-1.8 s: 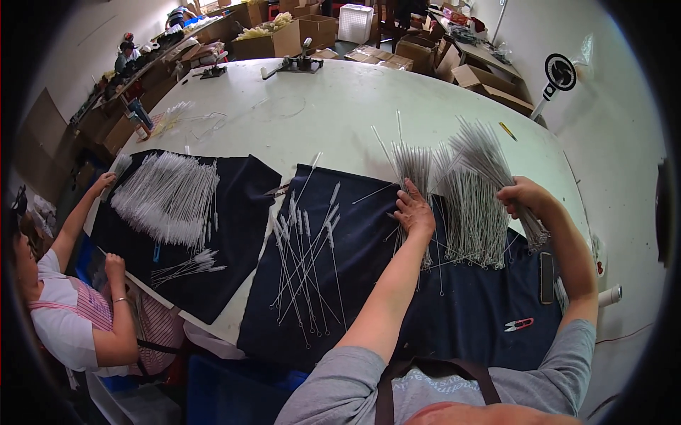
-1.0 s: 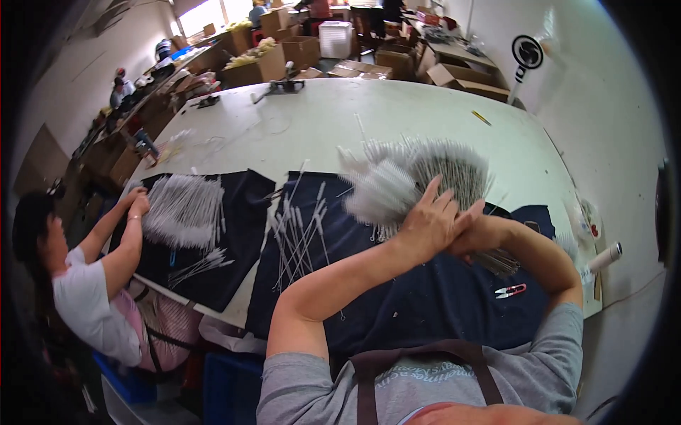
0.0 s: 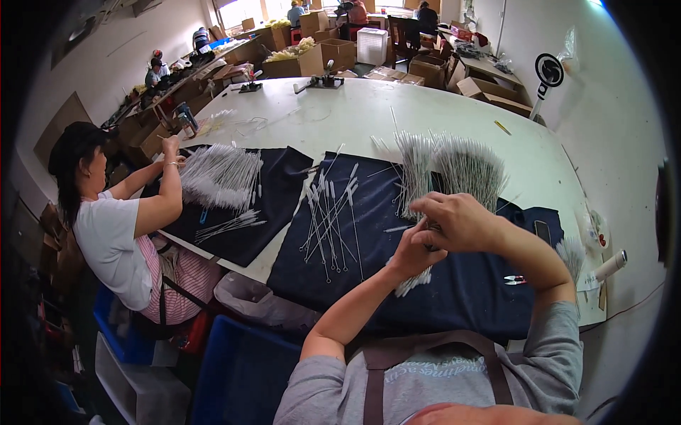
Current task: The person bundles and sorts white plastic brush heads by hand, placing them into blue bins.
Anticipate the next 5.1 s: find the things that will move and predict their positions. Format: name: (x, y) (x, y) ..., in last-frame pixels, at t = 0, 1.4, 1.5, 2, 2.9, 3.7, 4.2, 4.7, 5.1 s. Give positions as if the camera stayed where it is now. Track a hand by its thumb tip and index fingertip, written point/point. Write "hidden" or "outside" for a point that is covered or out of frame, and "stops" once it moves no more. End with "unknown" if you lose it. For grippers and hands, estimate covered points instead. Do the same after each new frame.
bundle of white wire brushes: (424, 250) (479, 247) (486, 246) (458, 252) (387, 268) (379, 275) (358, 278) (361, 279) (353, 280)
left hand: (447, 246)/(442, 215) outside/(531, 316) unknown
right hand: (423, 240)/(421, 194) (456, 238)/(463, 234) (468, 234)/(474, 233) (453, 252)/(452, 242) (422, 257)/(426, 229) (401, 266)/(397, 267) (375, 272)/(379, 270) (382, 272)/(382, 272) (374, 275)/(374, 272)

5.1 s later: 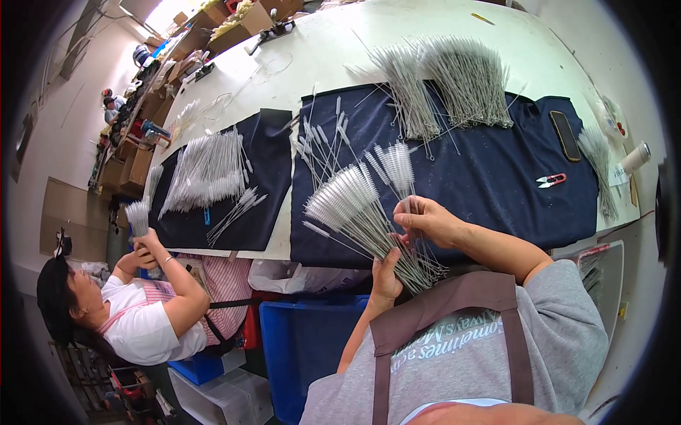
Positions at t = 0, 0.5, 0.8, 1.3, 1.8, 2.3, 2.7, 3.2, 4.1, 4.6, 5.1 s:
bundle of white wire brushes: (378, 227) (372, 223) (373, 223) (377, 221) (377, 223) (381, 221) (383, 218) (384, 219) (390, 217) (390, 218) (397, 216)
left hand: (396, 249)/(398, 236) (391, 250)/(393, 237) (391, 250)/(393, 238) (395, 249)/(394, 236) (396, 250)/(398, 236) (402, 248)/(400, 235) (404, 248)/(400, 235) (402, 246)/(397, 234) (402, 245)/(404, 230) (407, 249)/(402, 229) (410, 242)/(398, 225)

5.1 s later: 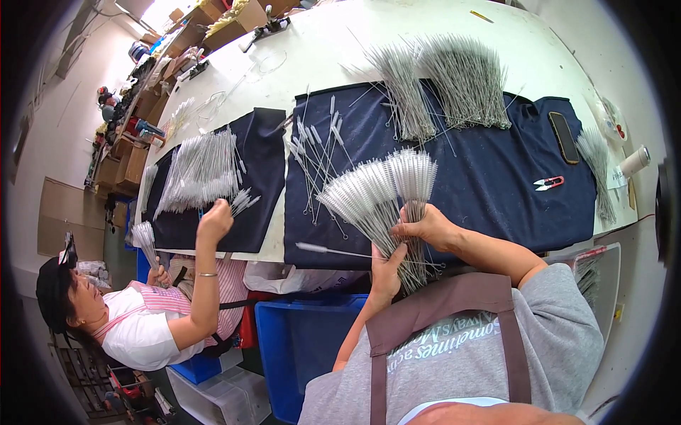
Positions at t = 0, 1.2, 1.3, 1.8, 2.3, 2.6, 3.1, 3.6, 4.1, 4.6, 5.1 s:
left hand: (404, 246)/(393, 227) (403, 252)/(402, 235) (402, 253)/(399, 237) (399, 247)/(395, 236) (394, 239)/(388, 229) (392, 239)/(389, 227) (394, 239)/(388, 224) (396, 243)/(392, 229) (387, 247)/(388, 231) (389, 252)/(390, 230) (392, 255)/(393, 227)
right hand: (396, 229)/(403, 221) (400, 226)/(404, 219) (399, 226)/(401, 219) (397, 221)/(402, 217) (386, 215)/(388, 210) (390, 208)/(393, 205) (387, 213)/(387, 202) (381, 222)/(381, 214) (384, 216)/(385, 210) stops

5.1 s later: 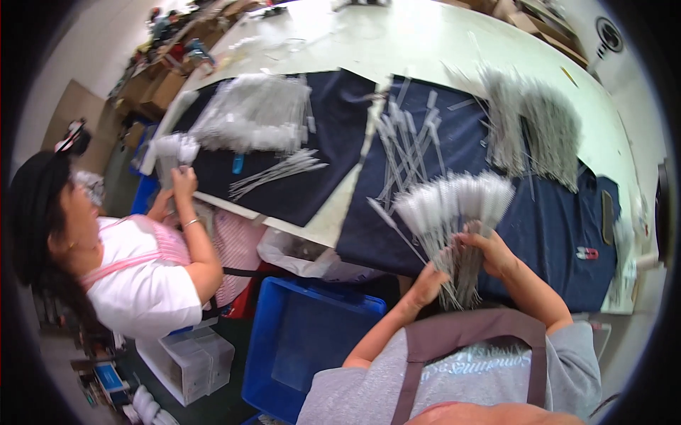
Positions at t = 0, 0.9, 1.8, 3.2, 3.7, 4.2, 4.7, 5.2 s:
bundle of white wire brushes: (455, 236) (496, 227) (512, 249) (473, 178) (489, 60) (504, 215) (502, 207) (433, 22)
left hand: (448, 275)/(457, 247) (476, 270)/(473, 240) (514, 300)/(507, 304) (455, 295)/(457, 283) (460, 276)/(462, 267) (413, 215)/(390, 194) (410, 214)/(385, 194) (415, 210)/(383, 191)
right hand: (466, 237)/(463, 232) (482, 254)/(489, 223) (509, 274)/(493, 238) (451, 161)/(452, 163) (453, 10)/(442, 24) (503, 221)/(491, 217) (499, 214)/(490, 211) (403, 1)/(405, 12)

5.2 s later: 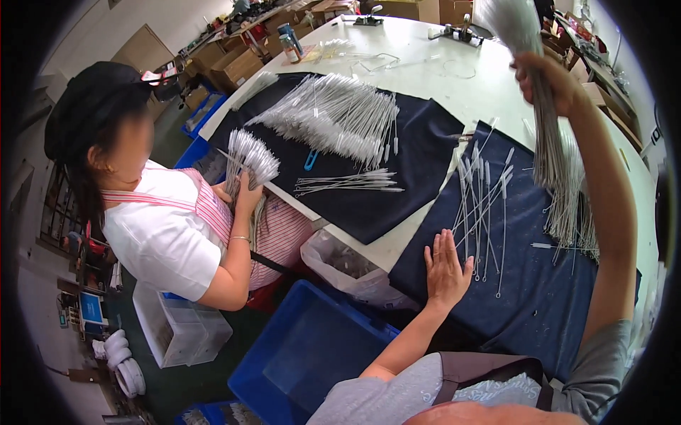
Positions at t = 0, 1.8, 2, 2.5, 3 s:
bundle of white wire brushes: (538, 87) (510, 65) (508, 64) (535, 279) (548, 296)
left hand: (470, 257)/(448, 231) (464, 249)/(449, 229) (463, 250)/(449, 231) (496, 267)/(473, 238) (549, 323)/(550, 305)
right hand: (518, 59)/(516, 69) (485, 36)/(488, 44) (478, 47)/(481, 57) (526, 287)/(521, 272) (545, 309)/(542, 281)

